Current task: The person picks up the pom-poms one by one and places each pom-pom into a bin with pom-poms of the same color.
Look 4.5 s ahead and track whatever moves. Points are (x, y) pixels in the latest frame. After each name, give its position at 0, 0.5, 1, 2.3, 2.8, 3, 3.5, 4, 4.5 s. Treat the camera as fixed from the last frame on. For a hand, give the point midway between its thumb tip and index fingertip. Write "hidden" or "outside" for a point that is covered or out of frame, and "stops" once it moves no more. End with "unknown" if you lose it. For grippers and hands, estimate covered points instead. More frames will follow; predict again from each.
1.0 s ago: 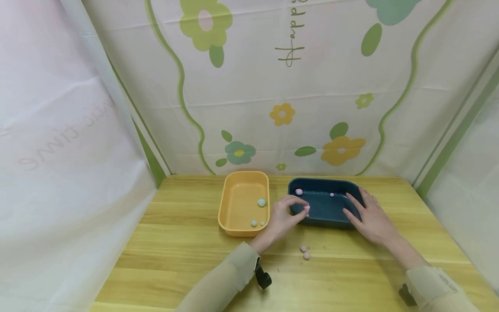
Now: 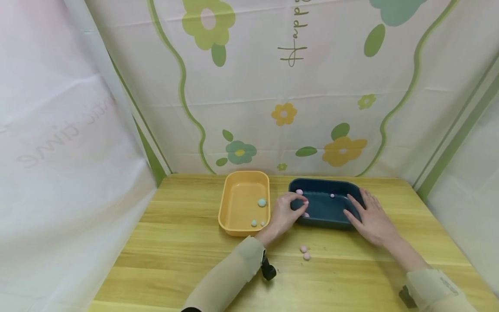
small pink pom-pom: (306, 203) (300, 198) (295, 194) stops
pink pom-pom: (303, 249) (303, 249) (303, 249) (304, 249) (304, 251) (303, 251) (303, 253) (301, 239) (312, 219)
left hand: (309, 205) (314, 209) (317, 224) (307, 252) (308, 257) (307, 258) (306, 255) (304, 243) (315, 223)

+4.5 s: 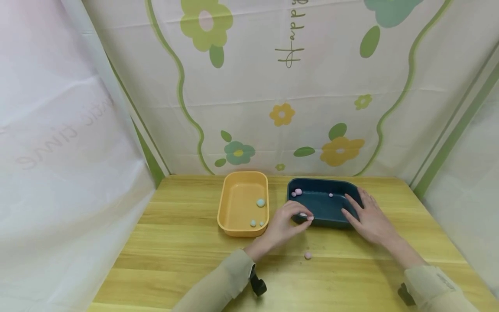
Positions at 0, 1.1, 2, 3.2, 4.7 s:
pink pom-pom: (310, 218) (319, 202) (324, 216) stops
left hand: (313, 222) (322, 205) (319, 225) (311, 254) (309, 254)

